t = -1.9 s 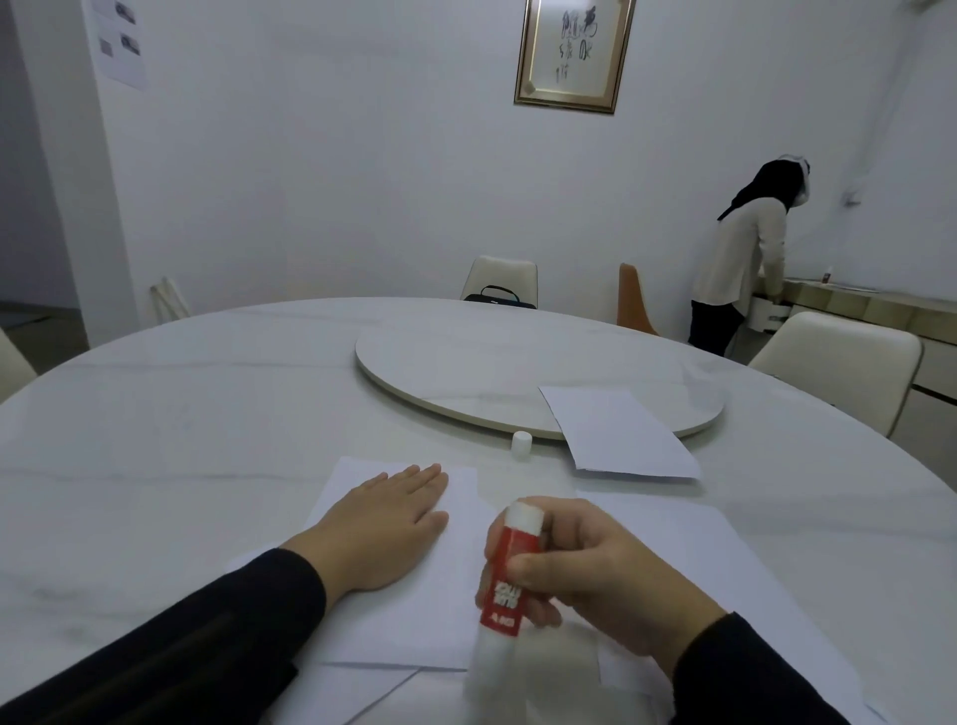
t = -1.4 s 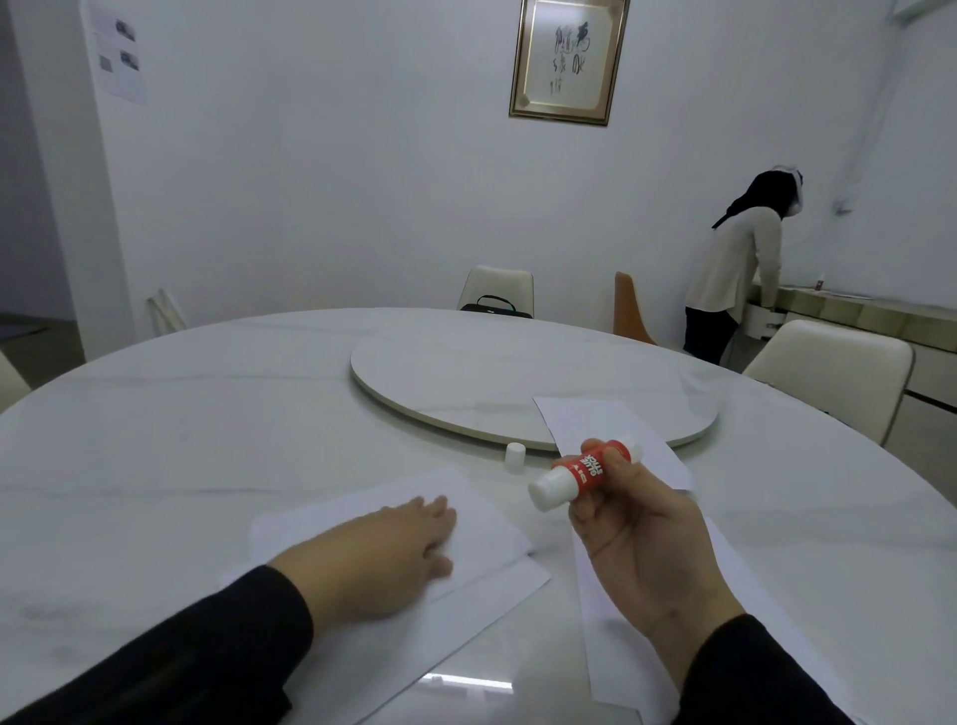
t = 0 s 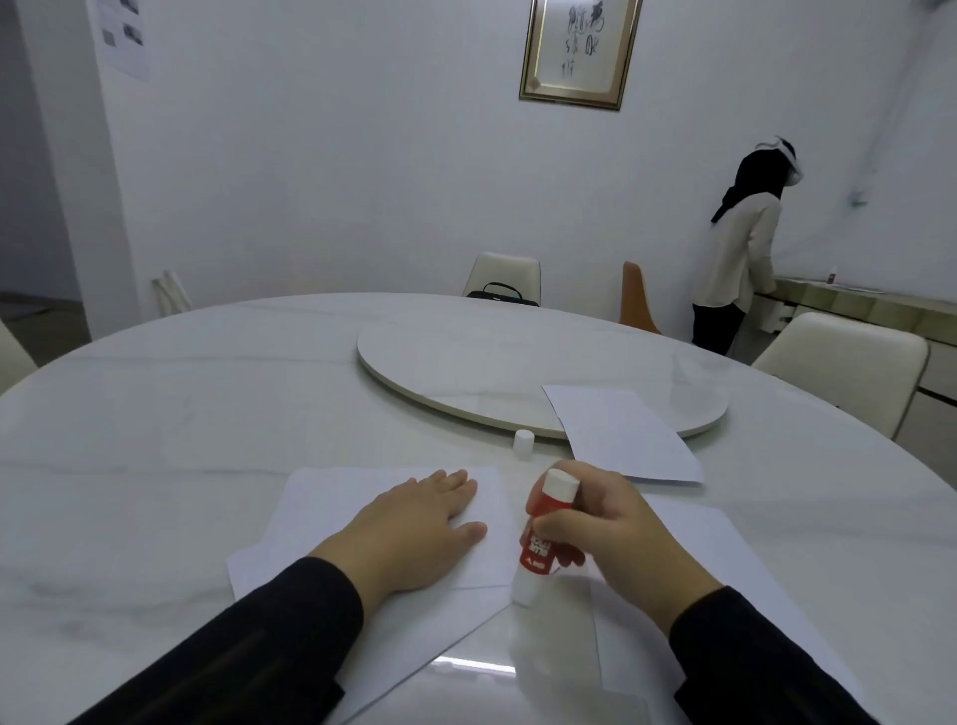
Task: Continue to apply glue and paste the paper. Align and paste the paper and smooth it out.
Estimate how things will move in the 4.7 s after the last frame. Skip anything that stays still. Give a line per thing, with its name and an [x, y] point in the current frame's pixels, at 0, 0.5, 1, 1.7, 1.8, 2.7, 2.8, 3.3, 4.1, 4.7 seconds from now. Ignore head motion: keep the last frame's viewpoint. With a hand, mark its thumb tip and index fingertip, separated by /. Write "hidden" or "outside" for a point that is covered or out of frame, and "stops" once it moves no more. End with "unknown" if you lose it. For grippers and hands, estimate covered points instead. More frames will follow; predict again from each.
red and white glue stick: [543, 538] [604, 470] [474, 412] [474, 472] [484, 494] [547, 423] [539, 430] [544, 419] stops
white paper sheet: [396, 526] [428, 543] [428, 550] [428, 550] [428, 550] [431, 555] [422, 552] [436, 527] [459, 544] hidden
white paper sheet with notched edge: [710, 556] [710, 556] [710, 556] [710, 556] [710, 556] [710, 556] [710, 556] [710, 556] [726, 429] [469, 498]
left hand: [483, 517]/[480, 466] [456, 540]/[450, 478] [446, 511]/[430, 456] [447, 512]/[432, 457] [447, 512]/[431, 458] [462, 524]/[459, 464] [453, 510]/[437, 458] [422, 489]/[381, 485] [428, 379]/[436, 389] [353, 458]/[354, 472]
right hand: [539, 523]/[537, 518] [608, 453]/[602, 450] [470, 407]/[475, 404] [467, 468]/[471, 462] [476, 494]/[479, 486] [538, 429]/[563, 398] [529, 437]/[553, 408] [610, 624]/[595, 553] [808, 371]/[784, 315] [547, 443]/[521, 446]

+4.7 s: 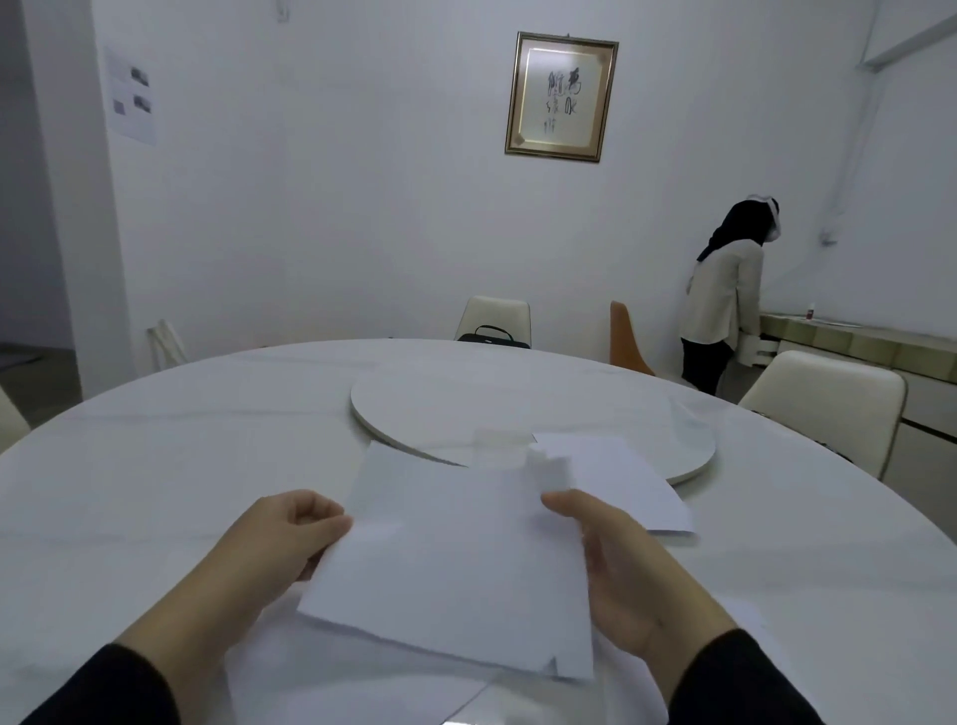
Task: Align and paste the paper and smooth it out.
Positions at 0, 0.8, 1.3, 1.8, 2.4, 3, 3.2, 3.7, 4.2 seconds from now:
white paper sheet with notched edge: [461, 561] [447, 570] [447, 578] [446, 581] [443, 596] [454, 604] stops
left hand: [346, 521]/[347, 535] [335, 551]/[331, 562] [336, 561]/[330, 570] [337, 568]/[331, 575] [345, 566]/[350, 564] [458, 647]/[461, 538] [450, 655]/[457, 543] [390, 669]/[424, 555] [380, 670]/[413, 549]
right hand: [534, 505]/[510, 506] [548, 577]/[552, 588] [544, 588]/[554, 593] [545, 587]/[571, 594] [551, 599]/[570, 597] [455, 665]/[467, 532] [460, 668]/[475, 535] [533, 687]/[518, 533] [516, 609]/[505, 545]

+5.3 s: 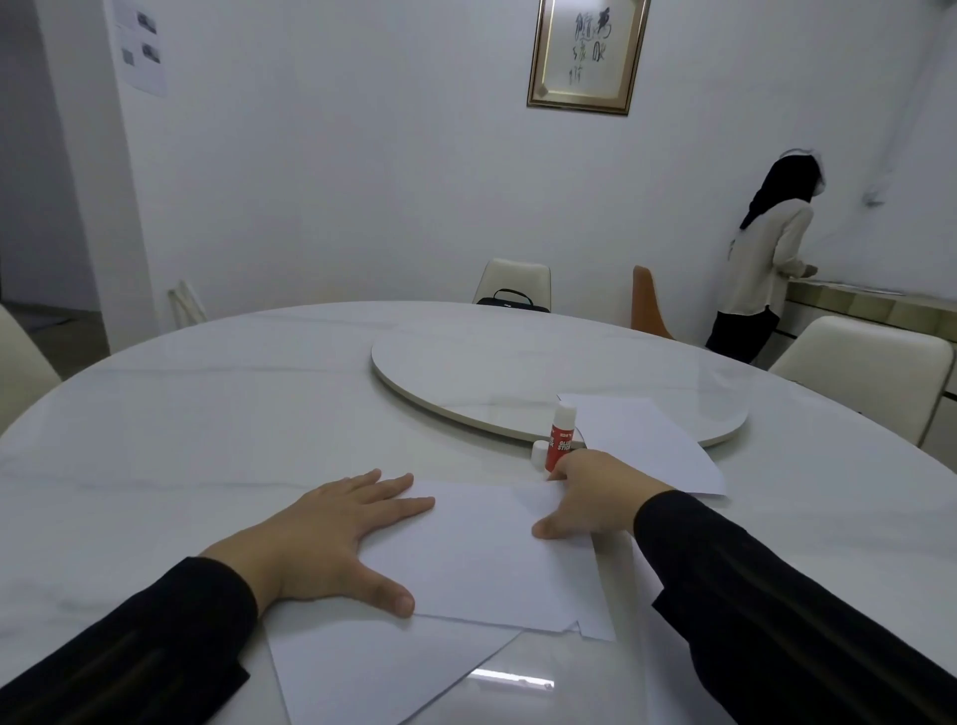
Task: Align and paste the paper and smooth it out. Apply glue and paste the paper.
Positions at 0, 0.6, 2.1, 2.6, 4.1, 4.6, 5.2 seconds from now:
red and white glue stick: [561, 439] [561, 439] [561, 439] [566, 420] [543, 531] [593, 424] [510, 461]
white paper sheet: [374, 658] [374, 658] [374, 658] [448, 567] [405, 540] [461, 574] [464, 583]
white paper sheet with notched edge: [481, 553] [482, 551] [632, 435] stops
left hand: [409, 616]/[440, 502] [406, 616]/[438, 496] [417, 539]/[425, 484] [471, 518]/[481, 495] [494, 520]/[494, 471] [486, 536]/[474, 482] [494, 522]/[485, 468]
right hand: [529, 522]/[549, 484] [549, 493]/[566, 500] [658, 407]/[701, 417] [552, 427]/[558, 442] [525, 516]/[522, 520] [600, 401]/[591, 406] [503, 463]/[496, 447]

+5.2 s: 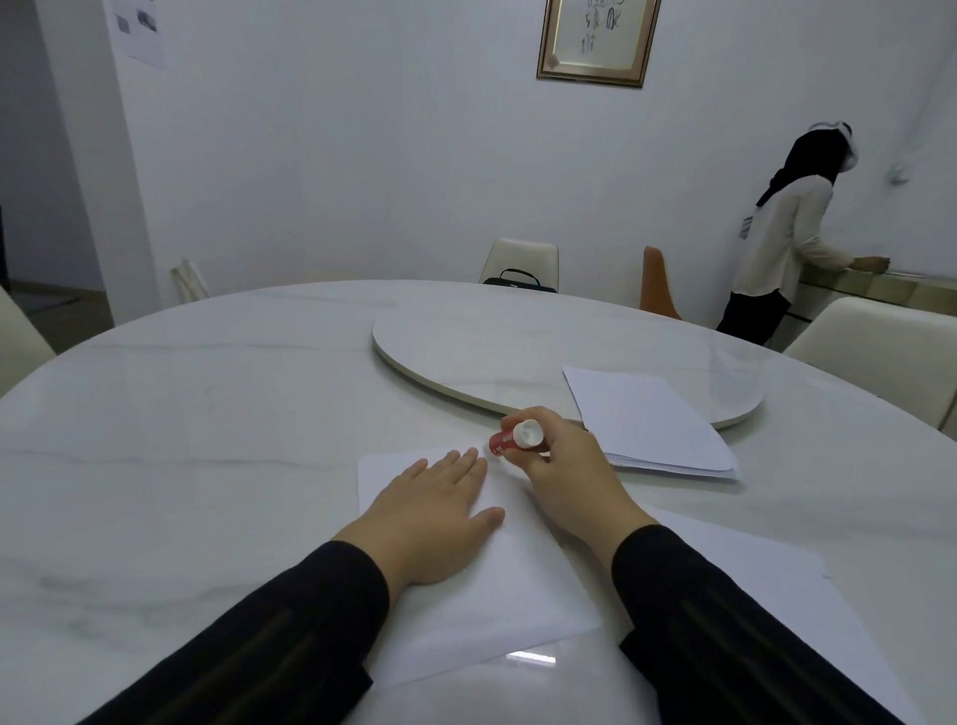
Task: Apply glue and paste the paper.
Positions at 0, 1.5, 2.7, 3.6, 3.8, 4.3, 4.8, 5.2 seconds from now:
red and white glue stick: [513, 439] [632, 390] [578, 488] [570, 413] [535, 423] [527, 440] [569, 501] [618, 463]
white paper sheet: [464, 565] [436, 510] [432, 510] [474, 533] [480, 542] [480, 542] [480, 542] [473, 546]
left hand: [496, 503]/[487, 448] [499, 479]/[503, 441] [513, 496]/[499, 447] [507, 482]/[479, 444] [511, 499]/[491, 446] [512, 508]/[497, 450] [511, 508]/[496, 450] [507, 499]/[467, 455]
right hand: [505, 442]/[498, 425] [648, 375]/[632, 371] [590, 493]/[559, 483] [564, 408]/[565, 392] [527, 423]/[524, 407] [521, 442]/[511, 431] [573, 495]/[548, 491] [630, 476]/[609, 456]

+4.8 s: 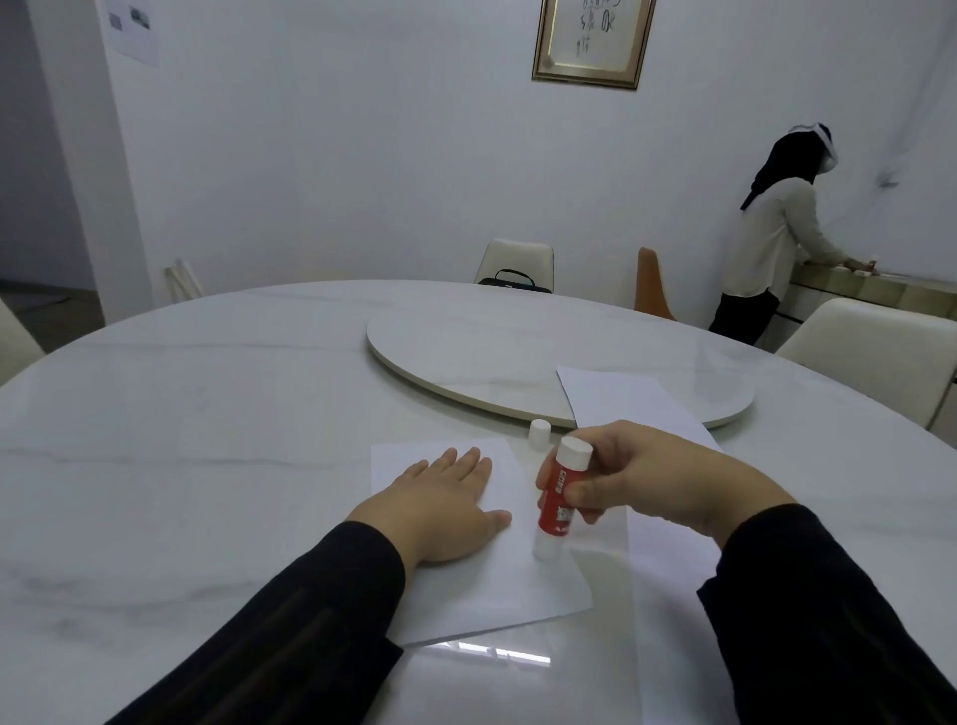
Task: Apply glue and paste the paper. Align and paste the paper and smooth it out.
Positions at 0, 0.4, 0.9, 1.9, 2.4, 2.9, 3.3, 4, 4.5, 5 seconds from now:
red and white glue stick: [561, 499] [609, 461] [591, 389] [573, 413] stops
white paper sheet: [473, 544] [466, 545] [464, 537] [454, 527] [454, 533] [422, 565] [422, 565] [422, 565] hidden hidden
white paper sheet with notched edge: [680, 613] [680, 613] [680, 613] [680, 613] [680, 528] [680, 399] [492, 441] [478, 511] [468, 520] [467, 522]
left hand: [504, 507]/[489, 449] [499, 498]/[461, 454] [491, 489]/[452, 467] [484, 479]/[444, 456] [467, 473]/[431, 464] [481, 371]/[514, 404] [383, 425]/[382, 428] [353, 507]/[333, 520] [341, 528]/[319, 532] [336, 535]/[315, 537]
right hand: [564, 494]/[540, 490] [621, 475]/[600, 454] [582, 400]/[579, 383] [601, 385]/[637, 363] unknown

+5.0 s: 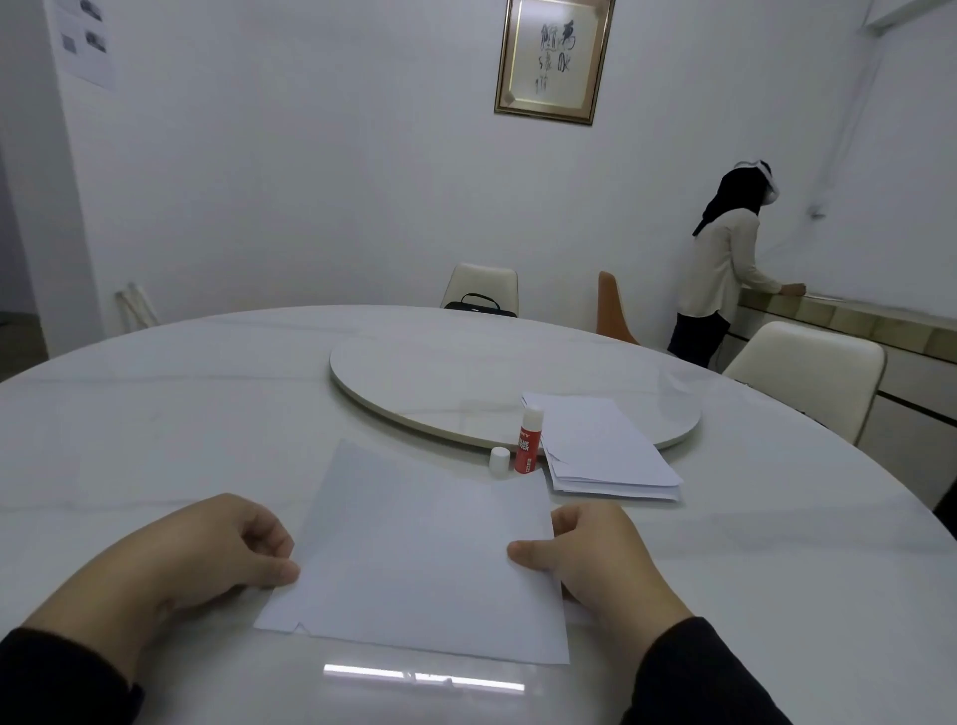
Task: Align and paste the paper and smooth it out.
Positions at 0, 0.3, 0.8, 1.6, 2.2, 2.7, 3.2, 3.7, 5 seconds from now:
white paper sheet with notched edge: [600, 441] [600, 441] [600, 441] [600, 441] [600, 441] [600, 441] [600, 441] [592, 433] [495, 508]
white paper sheet with notched edge: [423, 556] [426, 561] [428, 571] [428, 571] [428, 571] [437, 602] [499, 583] [513, 582] [513, 582]
stack of pasted white papers: [615, 490] [615, 490] [615, 490] [615, 490] [615, 490] [615, 490] [615, 490] [584, 465] [498, 573]
left hand: [295, 574]/[273, 577] [297, 580]/[282, 574] [332, 520]/[309, 515] [395, 623]/[406, 495] [319, 638]/[371, 514] [324, 586]/[403, 519] [486, 562]/[469, 495] [483, 551]/[458, 489] [380, 475]/[387, 470]
right hand: [503, 553]/[528, 548] [506, 553]/[535, 550] [501, 510]/[540, 467] [448, 634]/[476, 499] [537, 665]/[521, 518] [468, 656]/[469, 540] [599, 471]/[612, 478] [614, 458]/[617, 464] [597, 497]/[588, 504]

